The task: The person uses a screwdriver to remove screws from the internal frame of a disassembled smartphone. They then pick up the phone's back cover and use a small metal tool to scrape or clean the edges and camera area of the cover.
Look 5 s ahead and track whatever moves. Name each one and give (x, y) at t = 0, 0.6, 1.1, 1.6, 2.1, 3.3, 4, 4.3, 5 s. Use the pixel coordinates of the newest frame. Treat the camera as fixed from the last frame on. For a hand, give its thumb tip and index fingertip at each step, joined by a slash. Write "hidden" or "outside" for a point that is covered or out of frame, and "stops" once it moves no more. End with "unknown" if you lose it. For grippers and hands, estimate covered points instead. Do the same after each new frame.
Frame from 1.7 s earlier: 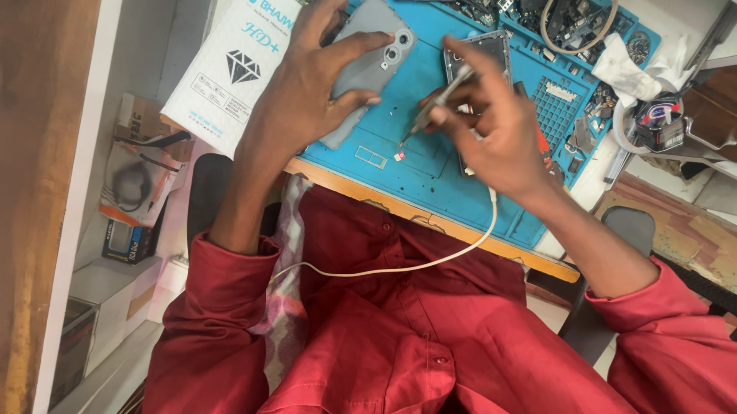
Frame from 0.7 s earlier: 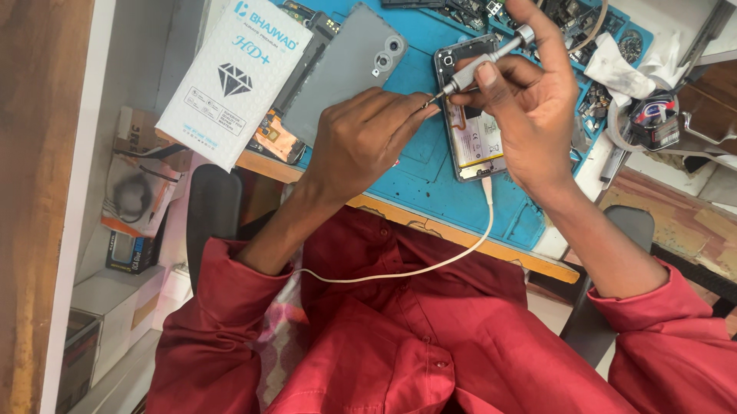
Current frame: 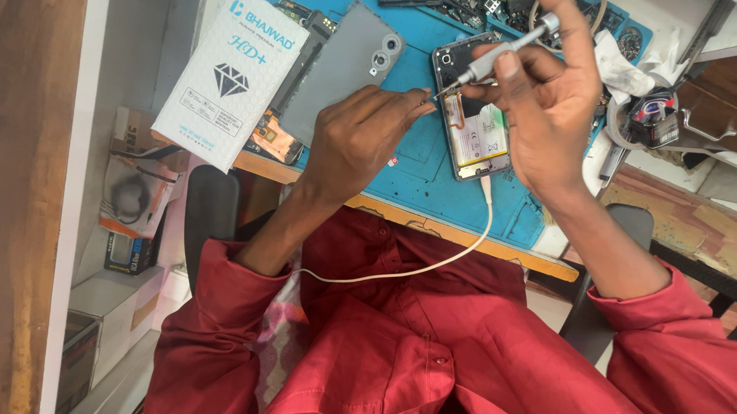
silver precision screwdriver: (495, 59) (563, 147) (560, 146) (559, 146) (561, 145) (560, 147) (542, 159) stops
left hand: (428, 116)/(422, 97) (461, 198)/(467, 187) (462, 195)/(461, 182) stops
right hand: (504, 61)/outside (555, 155)/(600, 111) (538, 156)/(609, 118) (535, 156)/(608, 118) (539, 155)/(615, 119) (540, 156)/(619, 121) (527, 164)/(582, 129) (527, 164)/(585, 129) (527, 162)/(588, 132)

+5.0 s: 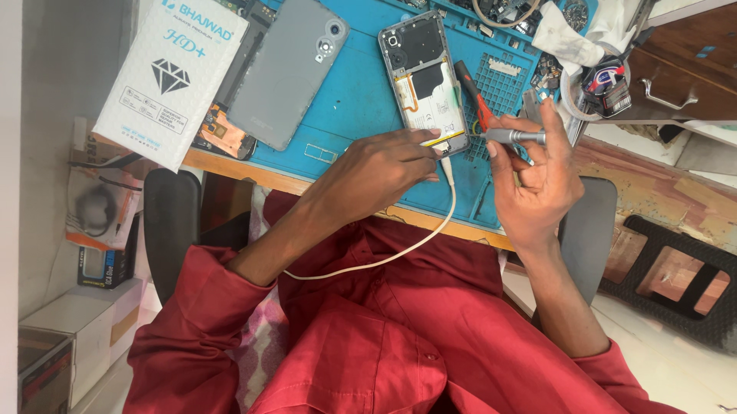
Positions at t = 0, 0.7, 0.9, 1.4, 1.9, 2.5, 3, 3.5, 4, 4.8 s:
silver precision screwdriver: (508, 136) (499, 135) (499, 132) (502, 129) (496, 132) (502, 129) (502, 144) (495, 145) (492, 145) (527, 131)
left hand: (431, 180)/(430, 169) (431, 178)/(430, 168) (431, 178)/(429, 167) (425, 179)/(432, 165) (424, 177)/(428, 161) (431, 172)/(431, 160) (434, 164)/(435, 151) (429, 164)/(433, 150) (426, 163)/(435, 148) (425, 162)/(426, 152)
right hand: (494, 144)/(549, 108) (495, 144)/(524, 112) (488, 144)/(524, 106) (490, 137)/(527, 101) (503, 137)/(518, 106) (488, 136)/(534, 91) (484, 154)/(562, 112) (478, 155)/(552, 111) (478, 156)/(547, 111) (512, 138)/(579, 101)

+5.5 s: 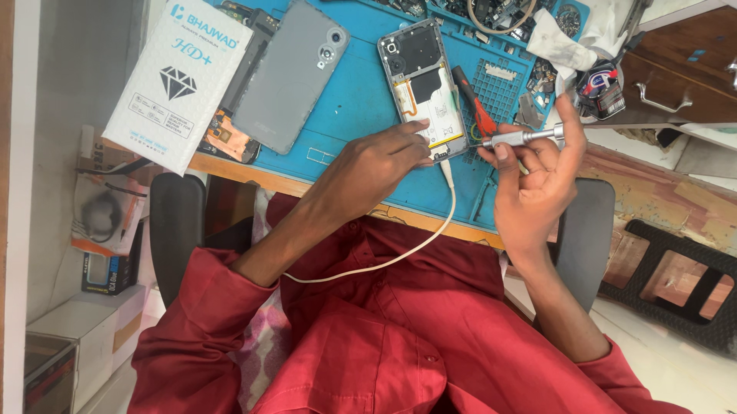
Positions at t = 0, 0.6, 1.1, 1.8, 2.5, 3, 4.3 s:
silver precision screwdriver: (516, 138) (483, 151) (493, 145) (493, 141) (493, 141) (488, 150) (506, 128)
right hand: (503, 144)/(563, 107) (487, 155)/(497, 128) (485, 154)/(514, 117) (487, 150)/(519, 108) (492, 146)/(514, 108) (474, 156)/(537, 111) (493, 130)/(552, 92)

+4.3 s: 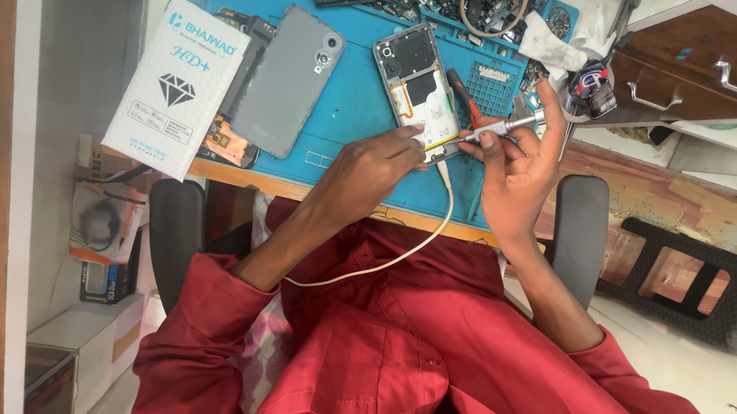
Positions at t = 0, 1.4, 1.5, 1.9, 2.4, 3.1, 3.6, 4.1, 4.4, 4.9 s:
silver precision screwdriver: (499, 128) (493, 129) (493, 129) (495, 129) (474, 140) (464, 142) (464, 145) (467, 144) (468, 139) (514, 131)
left hand: (414, 168)/(417, 160) (417, 169)/(416, 161) (417, 169)/(417, 161) (419, 170)/(416, 162) (416, 168)/(416, 160) (418, 168)/(415, 160) (419, 169)/(415, 159) (424, 169)/(414, 159) (424, 167)/(416, 157) (435, 164)/(435, 152)
right hand: (486, 131)/(543, 91) (480, 135)/(537, 94) (481, 135)/(536, 94) (482, 135)/(539, 95) (468, 145)/(502, 105) (458, 155)/(482, 120) (491, 149)/(479, 119) (476, 152)/(477, 119) (474, 147)/(486, 107) (496, 144)/(578, 86)

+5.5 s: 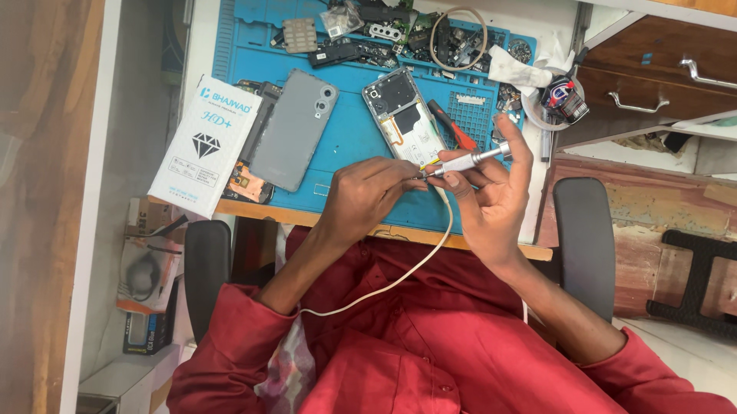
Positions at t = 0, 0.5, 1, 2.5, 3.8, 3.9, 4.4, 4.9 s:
silver precision screwdriver: (465, 162) (473, 159) (478, 153) (450, 165) (454, 172) (456, 166) (464, 172) (460, 174)
left hand: (417, 186)/(414, 173) (417, 187)/(415, 175) (412, 193)/(409, 185) (415, 188)/(409, 180) (419, 192)/(417, 183) (419, 192)/(417, 184) (420, 198)/(417, 191) (421, 199)/(416, 191)
right hand: (449, 174)/(501, 119) (459, 171)/(517, 118) (460, 164)/(505, 114) (460, 173)/(452, 142) (471, 174)/(449, 144) (446, 176)/(457, 136) (450, 183)/(500, 132) (446, 183)/(491, 137)

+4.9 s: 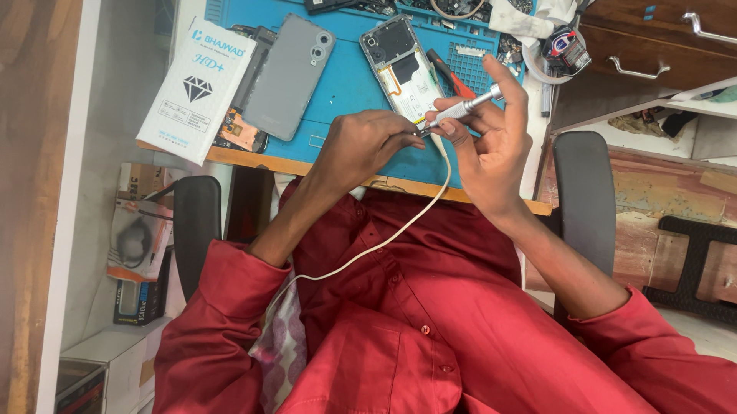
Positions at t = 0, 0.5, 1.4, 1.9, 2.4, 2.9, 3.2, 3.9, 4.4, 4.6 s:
silver precision screwdriver: (458, 109) (465, 100) (462, 102) (468, 98) (465, 97) (467, 95) (465, 94) (435, 117) (447, 111) (448, 109)
left hand: (420, 144)/(415, 136) (415, 145)/(411, 136) (419, 149)/(404, 142) (422, 150)/(409, 140) (421, 151)/(407, 141) (422, 149)/(406, 142) (421, 148)/(406, 141) (418, 147)/(408, 137) (405, 133)/(391, 126) (406, 133)/(390, 129)
right hand: (444, 121)/(488, 68) (454, 107)/(495, 58) (452, 109)/(486, 61) (450, 99)/(492, 57) (447, 99)/(489, 51) (446, 99)/(490, 53) (446, 99)/(488, 53) (432, 126)/(431, 87) (449, 116)/(444, 84) (447, 118)/(447, 79)

